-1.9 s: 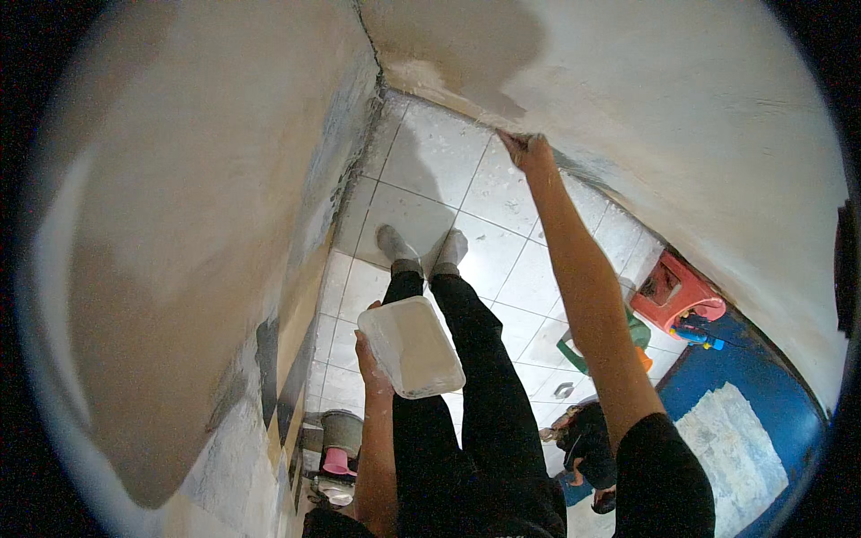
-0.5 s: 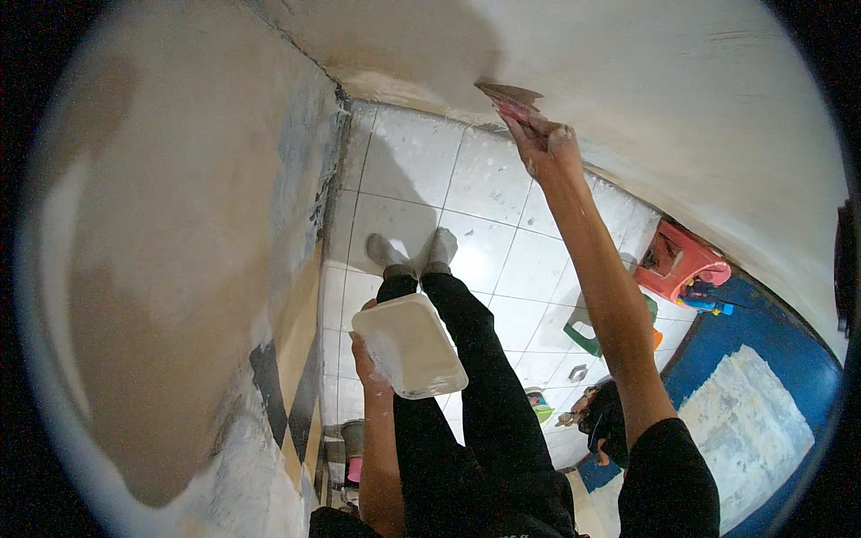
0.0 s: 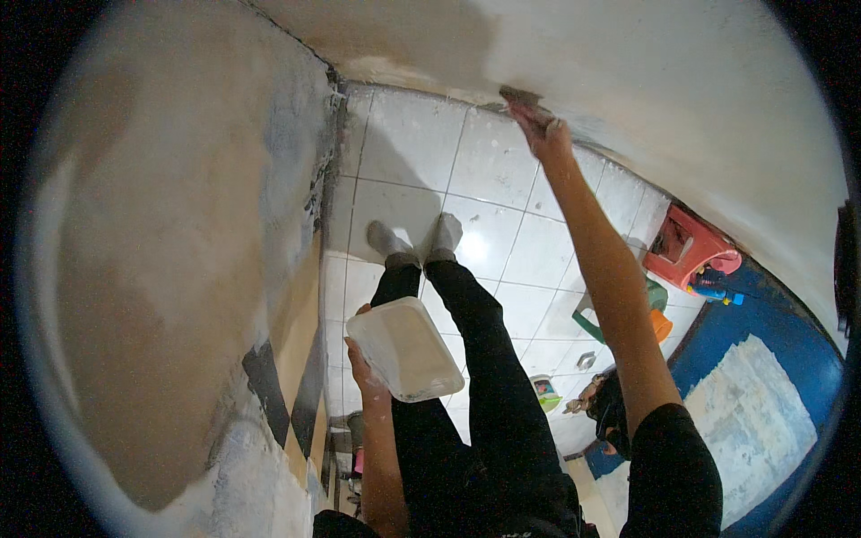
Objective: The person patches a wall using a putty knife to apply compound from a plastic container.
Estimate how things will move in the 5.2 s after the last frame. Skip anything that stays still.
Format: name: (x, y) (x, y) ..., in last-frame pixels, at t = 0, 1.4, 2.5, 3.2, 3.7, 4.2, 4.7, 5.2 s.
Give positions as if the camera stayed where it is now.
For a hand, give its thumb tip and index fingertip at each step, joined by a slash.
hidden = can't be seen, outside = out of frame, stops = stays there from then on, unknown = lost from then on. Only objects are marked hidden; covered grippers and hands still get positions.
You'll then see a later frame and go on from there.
white plastic container of compound: (406, 350) (401, 360) (391, 371) (408, 368) (412, 365) (395, 371) (403, 364) (408, 409)
red putty knife: (522, 106) (438, 39) (519, 87) (490, 77) (497, 89) (409, 83) (405, 153) (599, 533)
left hand: (346, 340)/(367, 309) (331, 352)/(352, 317) (329, 361)/(353, 324) (344, 358)/(366, 324) (348, 358)/(369, 323) (333, 364)/(355, 329) (332, 356)/(355, 320) (275, 408)/(332, 330)
right hand: (551, 104)/(528, 100) (437, 34)/(423, 36) (548, 74)/(525, 72) (507, 78)/(487, 71) (532, 107)/(501, 99) (439, 68)/(415, 56) (441, 212)/(432, 171) (655, 535)/(682, 507)

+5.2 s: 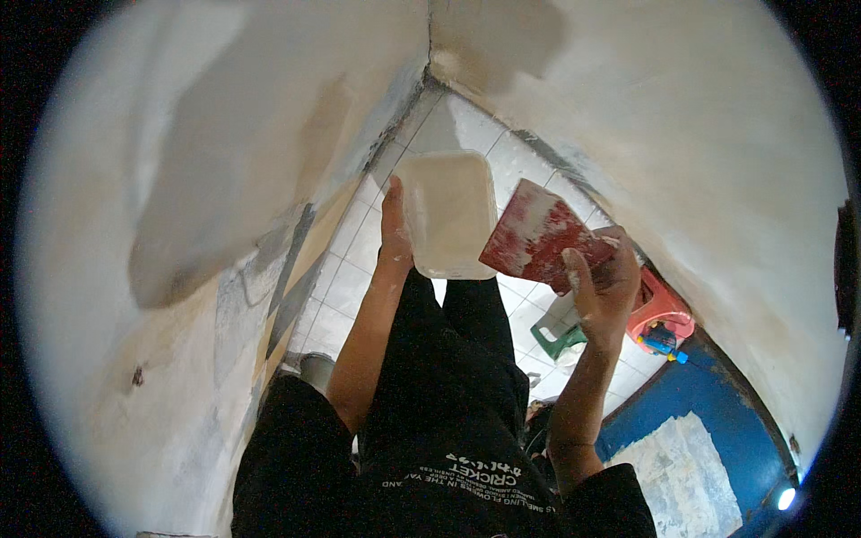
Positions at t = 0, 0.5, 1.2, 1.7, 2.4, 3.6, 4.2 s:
white plastic container of compound: (448, 215) (489, 207) (500, 217) (473, 154) (404, 190) (403, 229) (418, 225)
red putty knife: (541, 237) (523, 203) (520, 225) (494, 189) (512, 62) (470, 90) (508, 72)
left hand: (391, 179)/(427, 168) (429, 163)/(462, 147) (451, 174)/(472, 161) (421, 129)/(451, 121) (353, 173)/(378, 165) (364, 215)/(381, 204) (375, 209)/(394, 196)
right hand: (570, 246)/(581, 240) (540, 206)/(554, 197) (546, 222)/(549, 213) (517, 199)/(509, 196) (509, 69)/(499, 63) (486, 87)/(476, 79) (523, 85)/(513, 76)

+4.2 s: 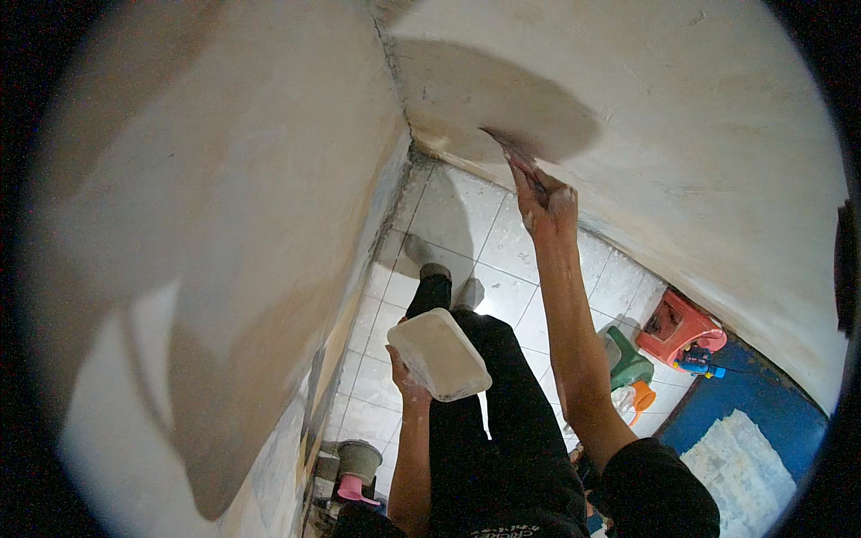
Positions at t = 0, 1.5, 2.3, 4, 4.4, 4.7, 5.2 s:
white plastic container of compound: (439, 355) (440, 357) (422, 365) hidden (436, 376) (431, 375) (423, 375)
red putty knife: (515, 155) (488, 189) (487, 160) (518, 158) hidden hidden hidden
right hand: (537, 171)/(521, 158) (503, 181)/(490, 174) (509, 156)/(495, 144) (508, 136)/(512, 128) (504, 144)/(505, 144) (551, 153)/(553, 146) (521, 155)/(524, 149)

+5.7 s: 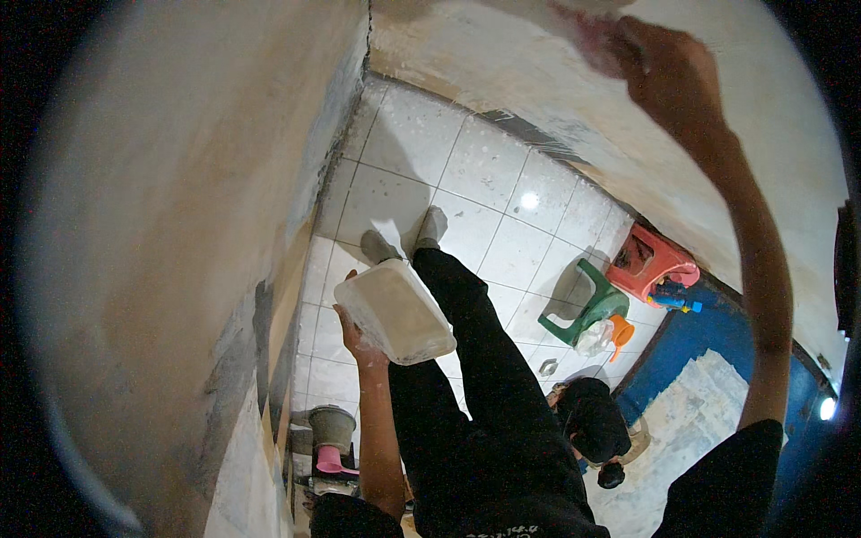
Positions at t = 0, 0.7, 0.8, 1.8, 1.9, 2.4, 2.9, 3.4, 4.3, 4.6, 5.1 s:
white plastic container of compound: (396, 312) (403, 312) (404, 312) (401, 312) (405, 313) (399, 318) (426, 307) (425, 304) (422, 298) (430, 302) (420, 310)
red putty knife: (593, 38) (578, 31) (555, 60) (582, 31) (608, 43) (463, 91) (444, 82) (440, 81) (498, 72) (515, 73) (597, 56)
right hand: (625, 45)/(618, 36) (606, 41)/(598, 27) (579, 69)/(572, 59) (589, 38)/(591, 28) (622, 53)/(626, 44) (456, 89)/(450, 82) (473, 74)/(466, 66) (464, 80)/(453, 74) (509, 80)/(501, 75) (524, 105)/(522, 89) (635, 101)/(622, 85)

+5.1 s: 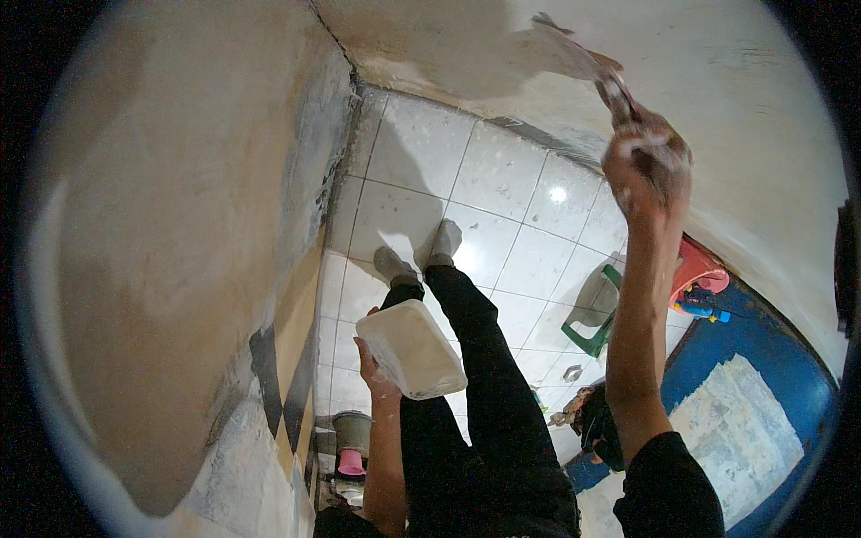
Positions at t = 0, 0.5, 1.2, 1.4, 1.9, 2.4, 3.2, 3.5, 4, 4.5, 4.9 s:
white plastic container of compound: (410, 350) (412, 354) (415, 359) (414, 359) (482, 482) outside (563, 401) (595, 375) (442, 281) (378, 195) (408, 255)
red putty knife: (585, 61) (532, 53) (531, 28) (529, 242) outside outside (605, 457) (673, 364) (661, 364) (634, 164) hidden
right hand: (637, 115)/(620, 94) (571, 84)/(548, 73) (560, 94)/(568, 83) (599, 282)/(587, 254) outside outside (643, 459)/(706, 391) (735, 355)/(751, 290) (721, 396)/(725, 335) (701, 318)/(650, 209) unknown

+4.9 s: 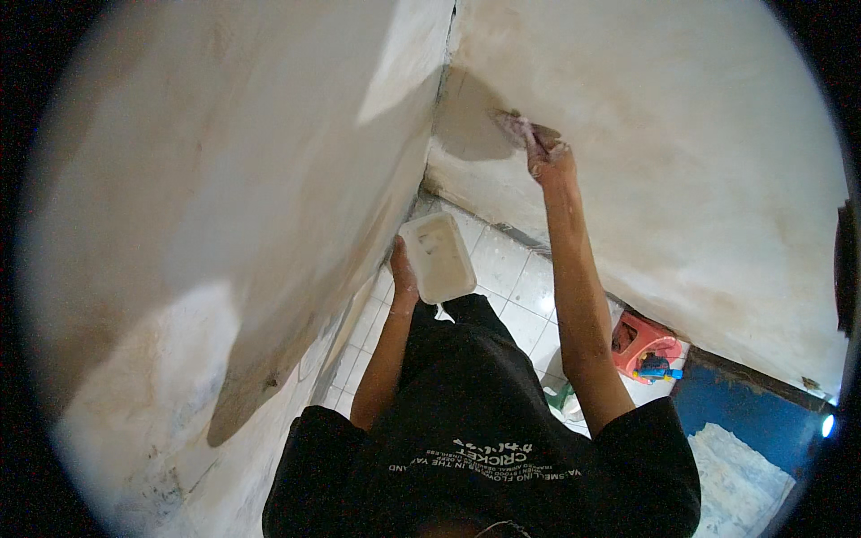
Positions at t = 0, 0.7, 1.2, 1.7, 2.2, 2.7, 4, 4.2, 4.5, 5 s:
white plastic container of compound: (437, 257) (414, 277) (403, 283) (412, 281) (406, 276) (402, 280) (393, 295) (416, 281) (418, 277) (400, 278)
red putty knife: (527, 134) (520, 142) (496, 162) (507, 185) (606, 201) (566, 179) (481, 153) (529, 142) (618, 174) (539, 214)
left hand: (387, 243)/(405, 236) (374, 263)/(390, 255) (370, 265)/(390, 256) (367, 266)/(389, 256) (364, 261)/(384, 251) (361, 260)/(383, 253) (353, 276)/(374, 268) (373, 262)/(396, 254) (379, 254)/(399, 246) (359, 259)/(383, 251)
right hand: (508, 139)/(511, 137) (527, 161)/(530, 161) (510, 165)/(510, 160) (524, 189)/(518, 190) (598, 214)/(596, 203) (581, 189)/(569, 186) (505, 150)/(490, 143) (558, 154)/(544, 148) (616, 195)/(600, 192) (560, 219)/(545, 212)

